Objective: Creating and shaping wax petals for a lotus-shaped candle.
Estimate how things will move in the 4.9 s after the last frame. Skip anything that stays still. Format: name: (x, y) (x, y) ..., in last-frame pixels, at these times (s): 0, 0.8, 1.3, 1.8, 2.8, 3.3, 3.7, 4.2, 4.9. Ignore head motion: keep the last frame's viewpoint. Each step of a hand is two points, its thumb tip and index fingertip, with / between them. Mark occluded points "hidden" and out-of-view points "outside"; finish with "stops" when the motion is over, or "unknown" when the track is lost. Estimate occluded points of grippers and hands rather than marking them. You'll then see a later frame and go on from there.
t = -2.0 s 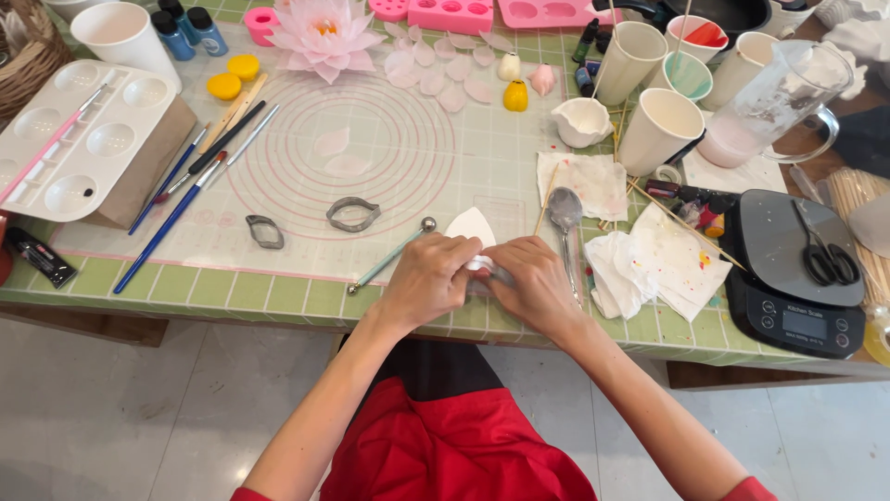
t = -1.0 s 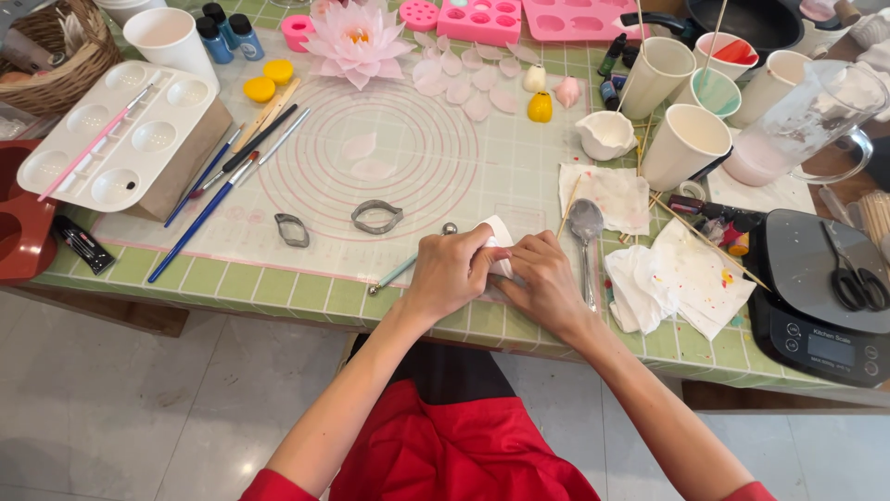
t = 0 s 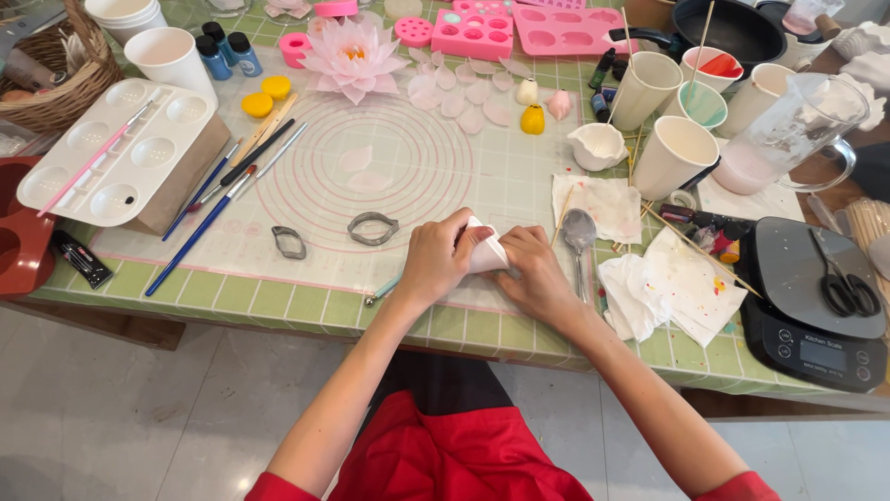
white silicone petal veiner, upper half: (485, 249) (484, 246) (496, 265) (498, 269) (510, 277) (515, 275) (505, 256) (495, 297) (495, 297)
white silicone petal veiner, lower half: hidden hidden (496, 297) (483, 314) (483, 314) (483, 314) (483, 314) hidden hidden
pale pink wax petal: hidden hidden hidden hidden hidden hidden (499, 282) (567, 278) (523, 321)
left hand: (478, 229)/(470, 239) (481, 220)/(475, 229) (499, 300)/(489, 293) (483, 280)/(481, 279) (499, 275)/(507, 261) (507, 270)/(513, 252) (496, 222)/(496, 206) (527, 288)/(546, 243) (520, 317)/(512, 303)
right hand: (496, 276)/(489, 256) (494, 270)/(487, 255) (534, 302)/(500, 272) (544, 291)/(528, 284) (506, 294)/(489, 292) (510, 296)/(495, 297) (514, 295)/(499, 293) (581, 308)/(564, 270) (563, 257)/(499, 241)

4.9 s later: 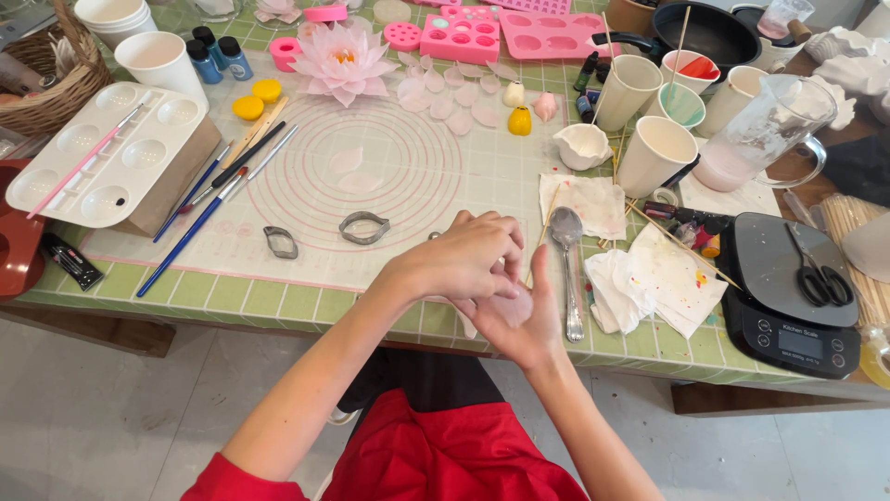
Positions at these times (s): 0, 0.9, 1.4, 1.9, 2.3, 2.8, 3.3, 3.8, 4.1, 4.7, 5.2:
teal metal ball tool: (434, 237) (421, 244) (458, 269) (487, 295) (494, 295) (494, 295) (485, 270) (480, 273) (477, 292) (479, 276) (475, 283)
pale pink wax petal: (512, 305) (517, 285) stops
left hand: (509, 300)/(501, 287) (415, 246)/(423, 234) (452, 266)/(443, 262) (475, 300)/(471, 301) (476, 307)/(477, 306) (472, 311)/(482, 299) (479, 275)/(468, 277) (475, 281)/(458, 286) (474, 297)/(461, 296) (472, 277)/(452, 294) (467, 294)/(457, 293)
right hand: (550, 244)/(488, 228) (574, 236)/(483, 220) (571, 229)/(478, 214) (576, 231)/(480, 216) stops

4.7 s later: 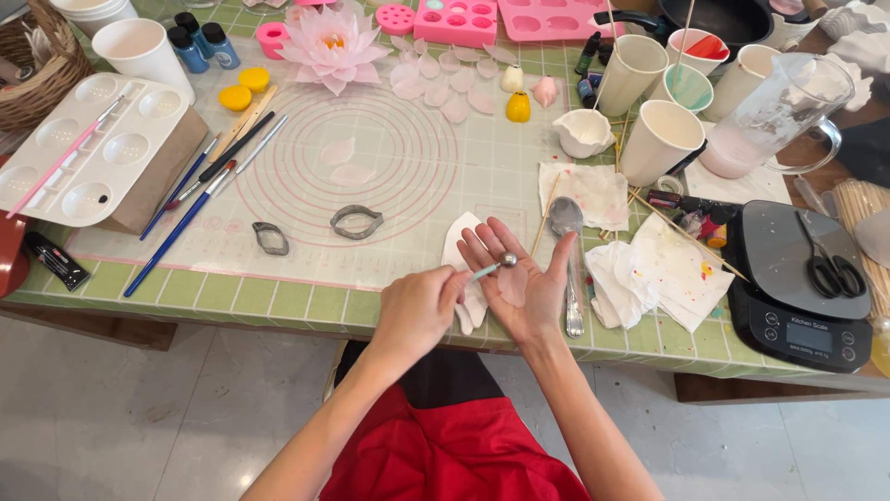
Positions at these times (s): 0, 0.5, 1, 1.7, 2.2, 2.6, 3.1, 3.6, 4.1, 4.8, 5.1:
teal metal ball tool: (476, 276) (472, 284) (475, 288) (478, 304) (480, 277) (492, 297) (490, 289) (484, 266) (476, 266) (477, 272) (414, 248)
left hand: (468, 277)/(448, 294) (463, 295)/(453, 294) (466, 295)/(455, 297) (453, 312)/(456, 314) (467, 284)/(454, 292) (480, 306)/(471, 309) (479, 300)/(470, 304) (470, 273)/(457, 282) (462, 273)/(451, 279) (463, 273)/(454, 289) (415, 250)/(405, 252)
right hand: (579, 233)/(489, 221) (577, 233)/(492, 221) (576, 232)/(499, 220) (579, 230)/(504, 216) (574, 227)/(494, 216) (586, 223)/(490, 207) (586, 223)/(477, 213) (584, 227)/(477, 214) (587, 225)/(489, 208) (581, 227)/(492, 209) (585, 226)/(508, 199)

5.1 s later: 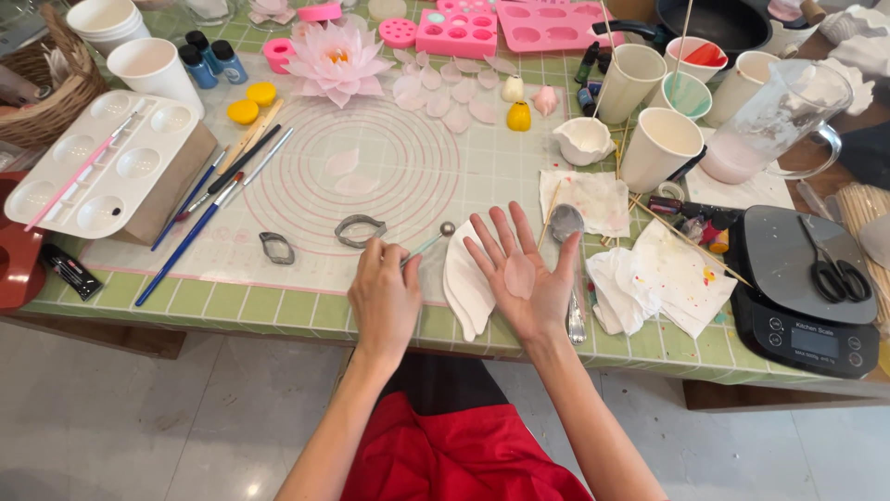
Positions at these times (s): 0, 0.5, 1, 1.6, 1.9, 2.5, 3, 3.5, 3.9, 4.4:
teal metal ball tool: (414, 252) (410, 229) stops
pale pink wax petal: (519, 276) (501, 280) (482, 272) (472, 295) (469, 298) (468, 303) (467, 294) (475, 279) (466, 262) (472, 199)
left hand: (416, 255)/(406, 257) (492, 267)/(485, 248) (467, 253)/(458, 260) (454, 285)/(462, 275) (453, 284)/(457, 274) (450, 282)/(450, 279) (449, 279)/(455, 264) (456, 269)/(462, 257) (453, 243)/(459, 233) (461, 176)/(467, 172)
right hand: (583, 228)/(507, 203) (560, 221)/(478, 203) (480, 274)/(456, 262) (476, 292)/(447, 305) (474, 295)/(447, 305) (478, 294)/(444, 295) (480, 280)/(448, 288) (472, 283)/(455, 267) (489, 265)/(474, 249) (476, 215)/(474, 199)

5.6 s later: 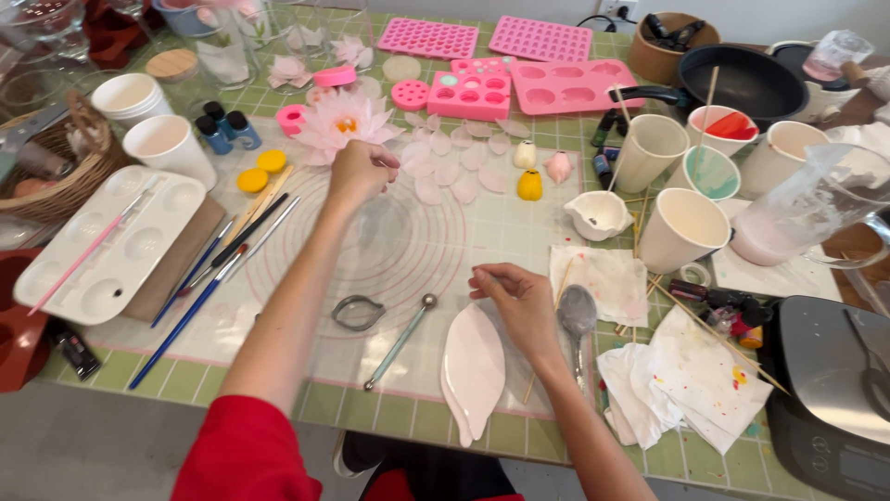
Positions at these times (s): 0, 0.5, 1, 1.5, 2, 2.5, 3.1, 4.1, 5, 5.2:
white silicone petal veiner, upper half: (474, 369) (474, 369) (474, 369) (485, 376) (520, 305) (515, 312) (512, 322) (494, 349) (493, 360) (493, 361)
white silicone petal veiner, lower half: (455, 397) (455, 397) (455, 397) (455, 397) (455, 397) (455, 397) (455, 397) (455, 397) (485, 473) (488, 474)
pale pink wax petal: hidden (350, 239) (357, 244) (337, 253) (459, 432) (487, 439) (494, 452) (490, 453) hidden hidden
left hand: (390, 172)/(390, 165) (355, 232)/(357, 224) (356, 235)/(368, 224) (342, 234)/(343, 229) (463, 383)/(466, 374) (497, 401)/(497, 383) (489, 421)/(498, 402) (457, 407)/(466, 392) (448, 414)/(459, 403) (451, 417)/(457, 405)
right hand: (479, 277)/(473, 273) (498, 308)/(493, 295) (499, 434)/(499, 390) (493, 477)/(483, 437) (543, 313)/(540, 327) (540, 328)/(537, 343) (536, 346)/(536, 359) (511, 445)/(503, 428) (499, 479)/(494, 454) (498, 486)/(496, 459)

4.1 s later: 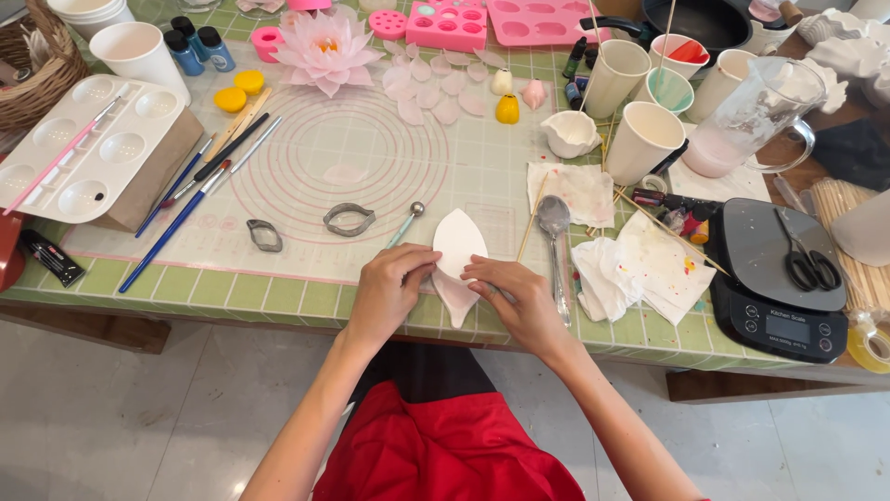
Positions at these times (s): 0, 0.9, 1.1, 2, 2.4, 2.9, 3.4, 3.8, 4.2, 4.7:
white silicone petal veiner, lower half: (455, 295) (452, 312) (454, 313) hidden hidden hidden hidden hidden hidden hidden
left hand: (428, 266)/(436, 252) (420, 273)/(429, 263) (422, 275)/(428, 264) (453, 338)/(458, 313) (457, 316)/(451, 306) (450, 296)/(457, 291) (464, 303)/(458, 277) (471, 293)/(457, 287) (474, 306)/(462, 280) (469, 306)/(460, 278)
right hand: (474, 287)/(467, 275) (463, 316)/(460, 295) (463, 322)/(461, 299) (463, 349)/(466, 297) (481, 316)/(464, 287) (484, 302)/(473, 283) (484, 295)/(477, 267) (479, 297)/(473, 261) (480, 295)/(475, 276) (483, 290)/(476, 270)

